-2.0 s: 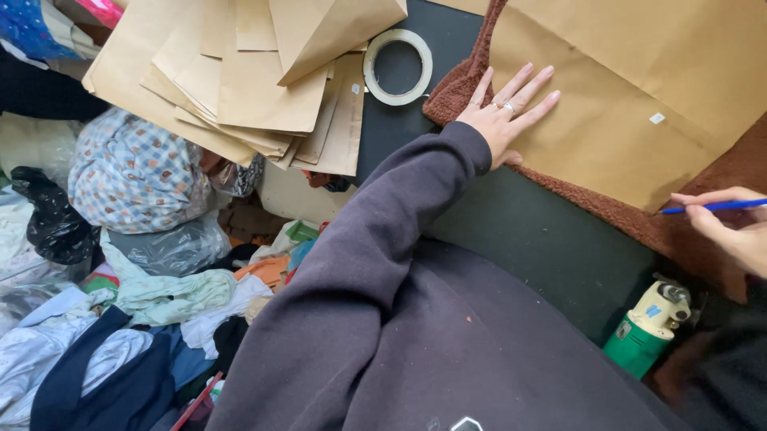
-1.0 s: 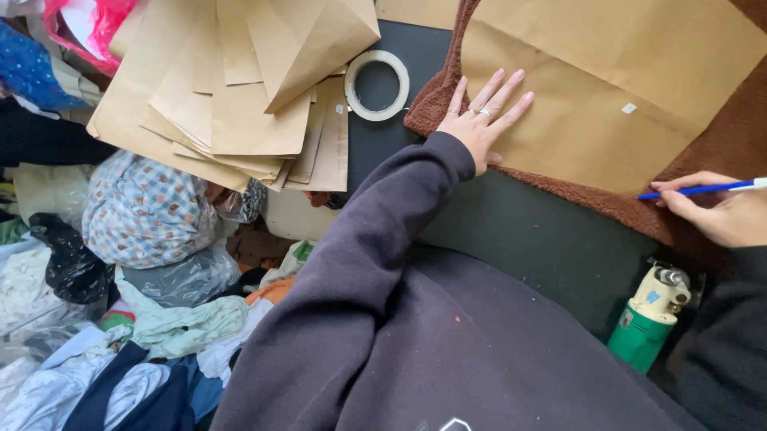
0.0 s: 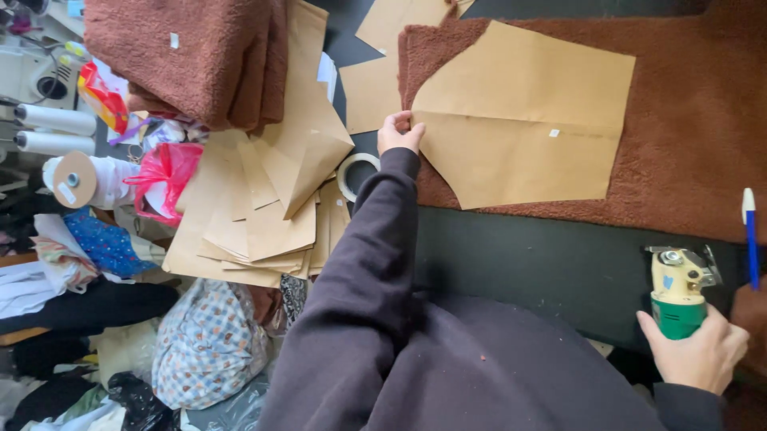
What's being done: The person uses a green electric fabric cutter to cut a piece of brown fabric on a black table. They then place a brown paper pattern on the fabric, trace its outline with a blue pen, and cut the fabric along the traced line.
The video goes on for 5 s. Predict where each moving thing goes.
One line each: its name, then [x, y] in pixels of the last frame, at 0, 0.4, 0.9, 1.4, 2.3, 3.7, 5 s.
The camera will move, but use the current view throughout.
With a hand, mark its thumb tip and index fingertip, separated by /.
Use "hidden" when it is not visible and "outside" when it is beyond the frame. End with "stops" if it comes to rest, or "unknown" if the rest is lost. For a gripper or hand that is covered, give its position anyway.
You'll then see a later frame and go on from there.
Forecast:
green electric fabric cutter: [679, 304] [647, 366] [580, 342] [566, 310] [560, 296] [581, 230] [601, 162]
brown paper sleeve pattern: [527, 120] [470, 109] [364, 44] [346, 43] stops
left hand: [424, 124]/[407, 114] [371, 96]/[356, 79] [310, 56]/[285, 61] [523, 237]/[543, 220] [520, 235]/[537, 222] stops
right hand: [643, 323]/[702, 322] [640, 351]/[648, 340] [561, 337]/[567, 329] [544, 303]/[552, 298] [537, 276]/[545, 278] [557, 215]/[564, 219] [576, 152]/[580, 156]

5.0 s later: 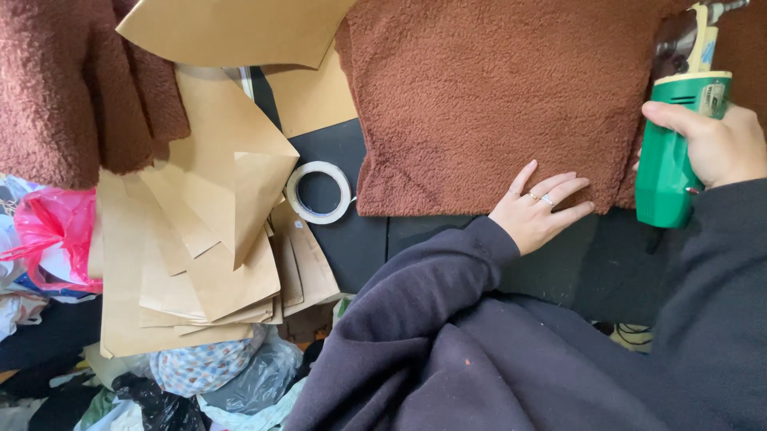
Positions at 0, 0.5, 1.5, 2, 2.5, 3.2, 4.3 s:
green electric fabric cutter: [683, 110] [700, 80] [718, 25] outside [736, 104] [752, 248] [700, 225]
brown fleece fabric panel: [503, 102] [503, 102] [503, 102] [503, 102] [530, 87] [538, 122] [538, 122]
left hand: [565, 221]/[591, 205] [568, 223]/[596, 206] [571, 221]/[599, 206] [569, 223]/[596, 210] [581, 224]/[596, 213] [464, 228]/[423, 213] [579, 279]/[605, 264]
right hand: [650, 112]/[654, 113] [668, 76]/[664, 82] [692, 14]/[686, 28] outside unknown

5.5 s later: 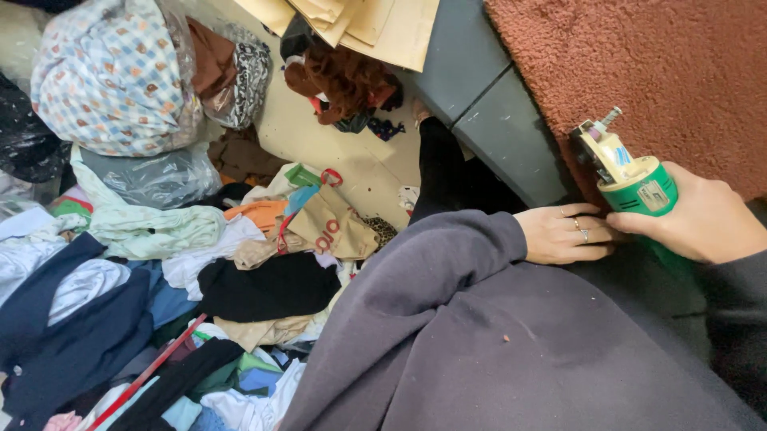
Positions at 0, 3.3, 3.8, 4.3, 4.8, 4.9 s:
green electric fabric cutter: [638, 194] hidden [613, 371] [579, 348] [576, 306] [578, 303]
brown fleece fabric panel: [653, 78] [659, 162] [647, 193] stops
left hand: [579, 252]/[612, 246] [648, 304]/[684, 304] unknown

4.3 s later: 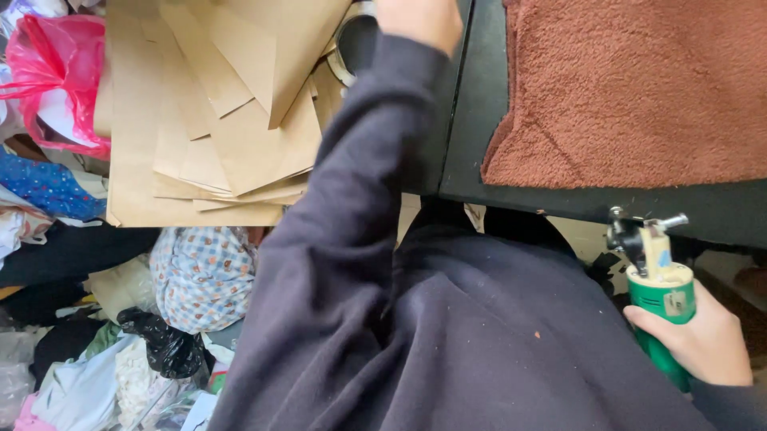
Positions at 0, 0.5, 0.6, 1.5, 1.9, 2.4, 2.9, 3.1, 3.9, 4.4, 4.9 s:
green electric fabric cutter: [659, 299] [628, 257] [627, 253] [630, 247] [628, 229] [607, 204] [587, 190] [585, 192] [535, 166] [520, 135] [507, 103]
narrow brown fleece strip: hidden hidden hidden hidden hidden hidden hidden [504, 142] [484, 125] [481, 64] outside
left hand: [446, 2]/[442, 2] [520, 200]/[547, 186] [519, 200]/[546, 188] [517, 200]/[544, 189] [517, 201]/[545, 191] [511, 202]/[539, 193] [505, 205]/[525, 193] [480, 181]/[498, 163] [450, 152]/[469, 149] [432, 67]/[435, 67] outside
right hand: [629, 312]/[653, 278] [603, 272]/[626, 240] [598, 269]/[624, 234] [603, 262]/[625, 226] [606, 253]/[627, 210] [584, 230]/[601, 185] [564, 216]/[586, 179] [559, 214]/[583, 180] [503, 170]/[524, 161] [492, 133]/[507, 134] [492, 84]/[494, 96]

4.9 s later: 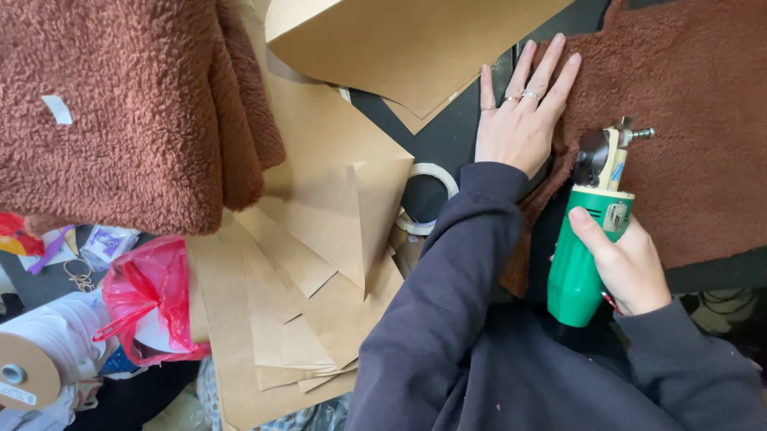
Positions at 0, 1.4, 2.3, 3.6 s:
green electric fabric cutter: [594, 224] [583, 145] [614, 86] [652, 64]
narrow brown fleece strip: [561, 162] [561, 162] [561, 162] [575, 61]
right hand: [578, 212]/[573, 213] [610, 135]/[586, 150] [651, 82]/[618, 109] [676, 53]/[643, 81]

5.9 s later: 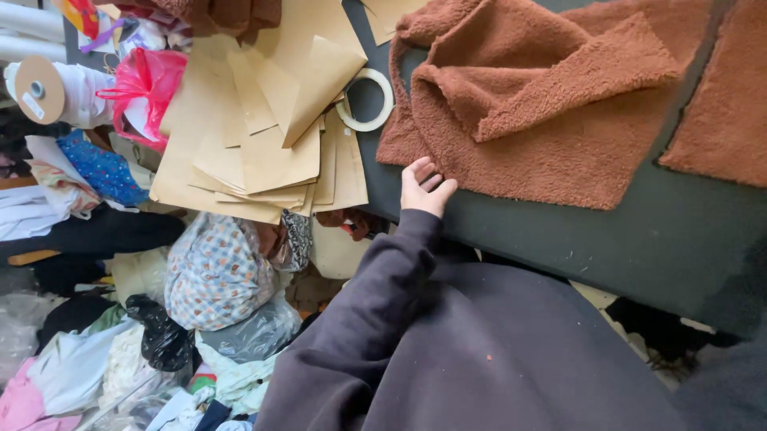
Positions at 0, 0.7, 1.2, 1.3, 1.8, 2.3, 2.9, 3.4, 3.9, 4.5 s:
green electric fabric cutter: hidden hidden [744, 311] [744, 311] [696, 321] [679, 324] [530, 319] [518, 294] [513, 285] [510, 262]
brown fleece fabric panel: [545, 108] [525, 108] [697, 78] [630, 126] [502, 164] [492, 161] stops
left hand: [452, 182]/[427, 162] [465, 140]/[468, 122] outside [478, 58]/[482, 50] [408, 139]/[404, 108] [552, 229]/[581, 165] [526, 241]/[527, 173] [521, 250]/[526, 170] [516, 252]/[524, 171] [515, 253]/[525, 172]
right hand: [751, 277]/[730, 267] [611, 179]/[615, 179] [695, 283]/[707, 251] [641, 287]/[657, 253] [597, 296]/[583, 259] [727, 317]/[705, 276] [524, 353]/[547, 329] [518, 317]/[533, 315] [519, 308]/[533, 305] [522, 286]/[537, 285]

